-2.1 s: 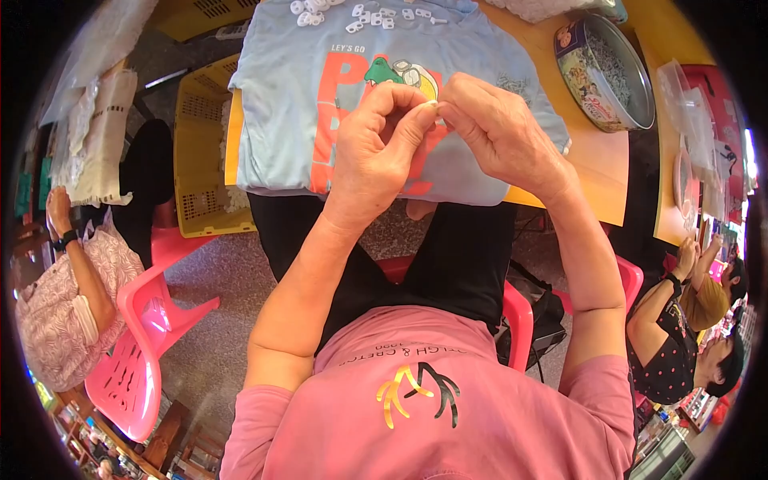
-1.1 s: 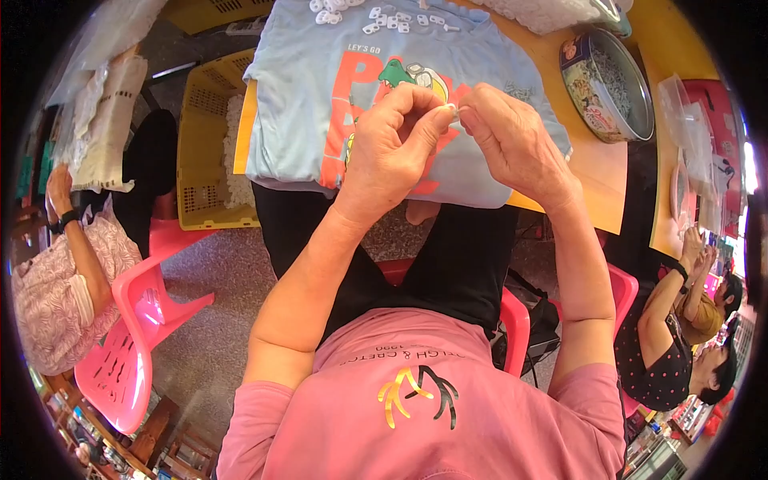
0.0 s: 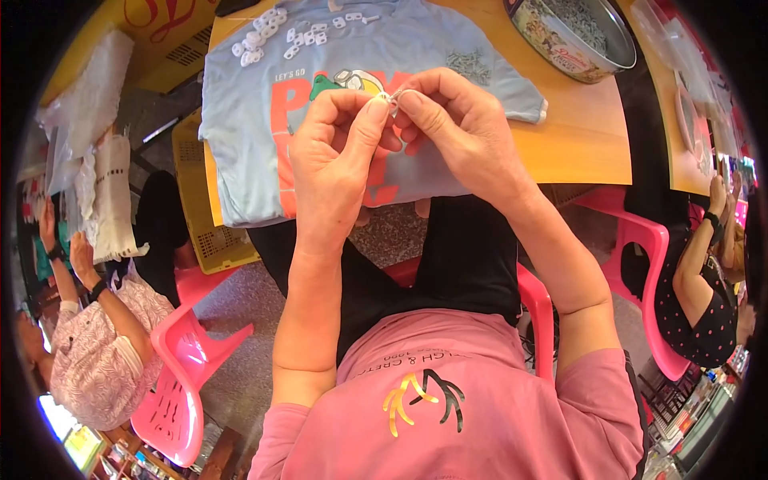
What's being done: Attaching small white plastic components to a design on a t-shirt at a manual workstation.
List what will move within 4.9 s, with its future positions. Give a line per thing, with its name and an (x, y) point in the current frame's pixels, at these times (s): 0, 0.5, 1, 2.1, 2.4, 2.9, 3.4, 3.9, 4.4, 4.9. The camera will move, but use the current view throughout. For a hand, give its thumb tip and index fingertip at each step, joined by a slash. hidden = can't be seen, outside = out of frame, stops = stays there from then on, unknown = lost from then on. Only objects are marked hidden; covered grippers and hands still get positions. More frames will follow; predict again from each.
small white plastic insert with holes: (385, 98) (398, 101) (367, 113) (334, 113) (322, 113) (328, 117) (329, 119) (336, 119) (338, 119) (350, 118)
rounded white plastic shell: hidden hidden hidden hidden (326, 45) (365, 92) (376, 97) (364, 116) (369, 107) (373, 100)
left hand: (383, 103)/(381, 107) (399, 111)/(391, 110) (367, 125)/(360, 124) (329, 126)/(332, 123) (316, 121)/(321, 120) (323, 123)/(326, 122) (325, 124)/(327, 123) (332, 126)/(334, 125) (336, 125)/(339, 125) (347, 125)/(346, 125)
right hand: (406, 99)/(397, 99) (419, 108)/(409, 102) (388, 117)/(391, 107) (280, 28)/(279, 17) (330, 38)/(323, 38) (387, 87)/(363, 87) (387, 87)/(369, 87) (376, 105)/(363, 98) (382, 95)/(359, 87) (383, 93)/(368, 79)

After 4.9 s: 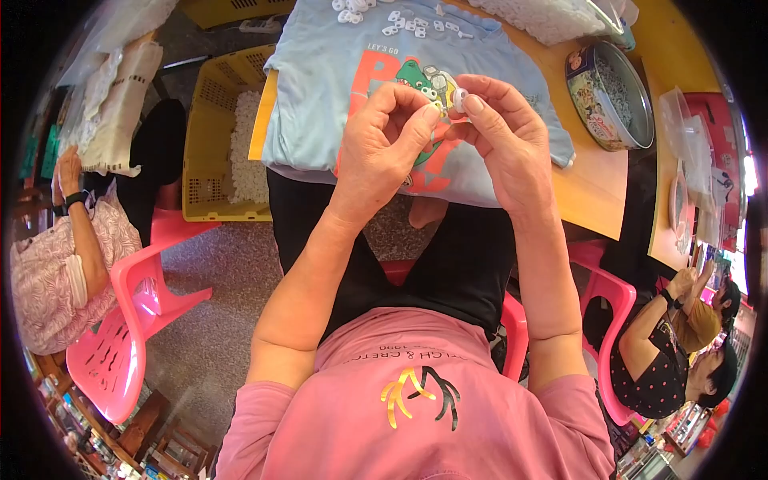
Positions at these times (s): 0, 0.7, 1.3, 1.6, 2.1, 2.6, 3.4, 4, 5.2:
small white plastic insert with holes: (437, 107) (440, 108) (437, 107) (435, 106) (437, 97) (448, 95) (448, 107) (438, 116) hidden
rounded white plastic shell: (460, 101) (459, 105) (454, 103) (444, 107) (445, 94) (457, 93) (445, 122) (436, 122) hidden
left hand: (434, 111)/(429, 111) (437, 112)/(432, 114) (434, 113)/(430, 113) (435, 113)/(430, 114) (435, 104)/(433, 106) (444, 102)/(442, 106) (442, 133)/(476, 73) (444, 141)/(470, 91) (424, 79)/(441, 63)
right hand: (474, 99)/(460, 82) (468, 103)/(460, 84) (463, 104)/(455, 85) (457, 108)/(451, 89) (457, 102)/(450, 82) (470, 99)/(459, 80) (470, 110)/(440, 94) (458, 122)/(433, 108) (379, 11)/(382, 3)

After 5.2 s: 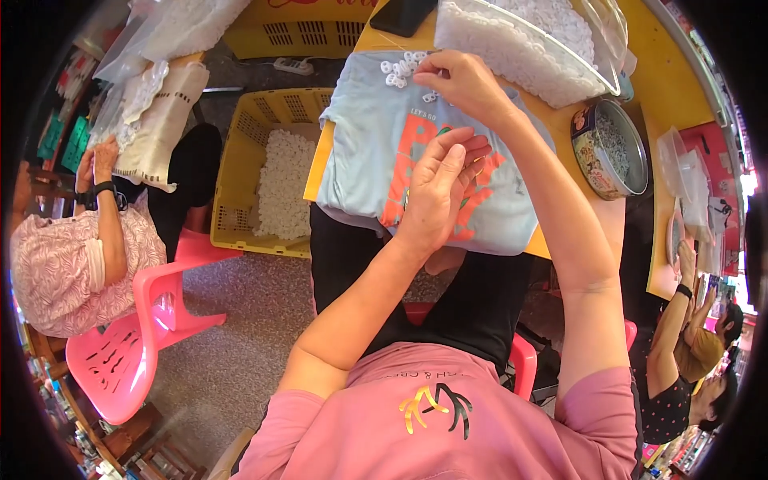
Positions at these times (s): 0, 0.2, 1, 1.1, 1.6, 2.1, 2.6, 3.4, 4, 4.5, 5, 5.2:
small white plastic insert with holes: hidden hidden hidden hidden (429, 94) (490, 167) (489, 169) (484, 169) (488, 173) stops
tiny metal spring: hidden hidden hidden hidden hidden hidden hidden (519, 189) (516, 191) (514, 192) (542, 168) (547, 167)
left hand: (458, 145)/(471, 131) (458, 145)/(471, 133) (455, 148)/(472, 141) (454, 148)/(472, 141) (454, 151)/(468, 143) (486, 175)/(490, 160) (486, 176)/(486, 166) (478, 172)/(478, 166) stops
right hand: (419, 77)/(421, 68) (404, 85)/(408, 75) (424, 83)/(426, 81) (415, 85)/(420, 83) (436, 96)/(442, 98) (497, 160)/(493, 167) (505, 174)/(498, 165) (552, 182)/(552, 177) (529, 198)/(532, 193) (526, 197)/(526, 189) (545, 173)/(544, 169) (552, 169)/(546, 165)

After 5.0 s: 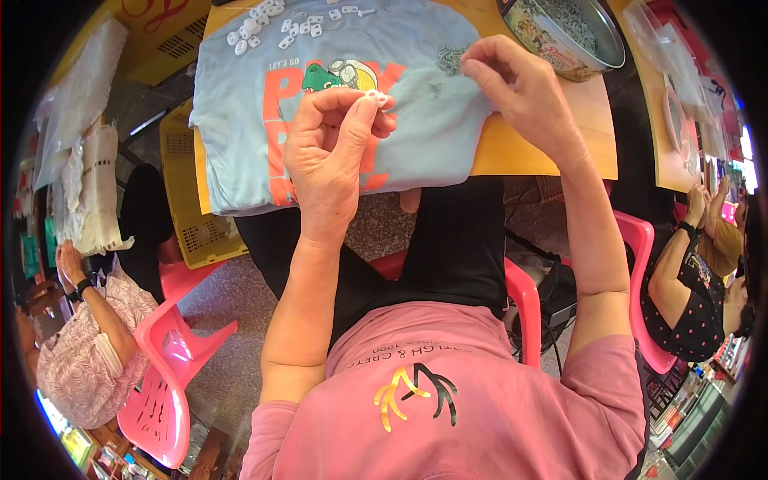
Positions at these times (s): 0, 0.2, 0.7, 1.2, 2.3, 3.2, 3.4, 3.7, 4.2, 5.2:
tiny metal spring: (462, 62) (470, 59) (468, 59) (453, 61) (405, 77) (393, 85) (389, 86) (387, 87) (381, 86) (388, 86)
left hand: (366, 104)/(363, 99) (366, 105)/(363, 99) (368, 105)/(365, 100) (381, 98)/(379, 95) (372, 98)/(367, 91) (382, 100)/(374, 94) (381, 99)/(373, 94) (381, 99)/(373, 94) (377, 97)/(369, 93) (374, 94)/(372, 90)
right hand: (471, 68)/(470, 62) (479, 60)/(472, 57) (480, 58)/(465, 57) (465, 61)/(452, 57) (421, 77)/(412, 77) (403, 76)/(395, 84) (400, 80)/(396, 84) (398, 82)/(395, 83) (390, 84)/(391, 85) (394, 96)/(392, 93)

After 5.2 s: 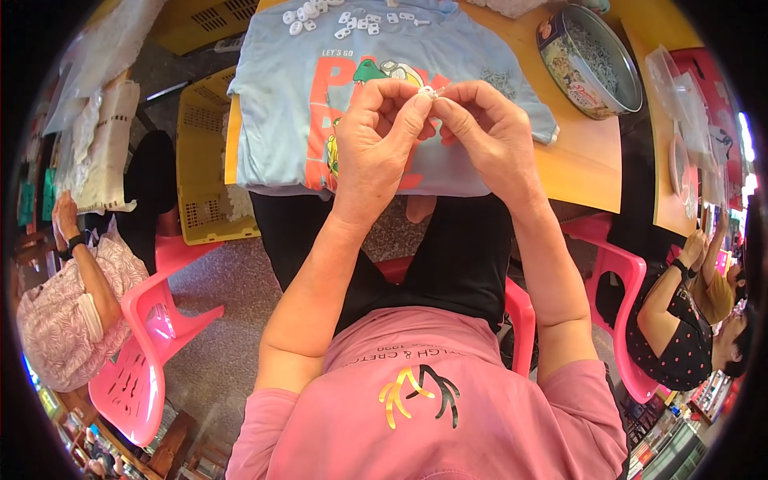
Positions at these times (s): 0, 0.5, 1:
small white plastic insert with holes: (427, 92) (428, 94) (436, 106)
left hand: (425, 98)/(421, 95) (428, 100)/(425, 102) (433, 112)/(430, 115)
right hand: (440, 104)/(437, 101) (452, 97)/(456, 95) (450, 107)/(459, 108)

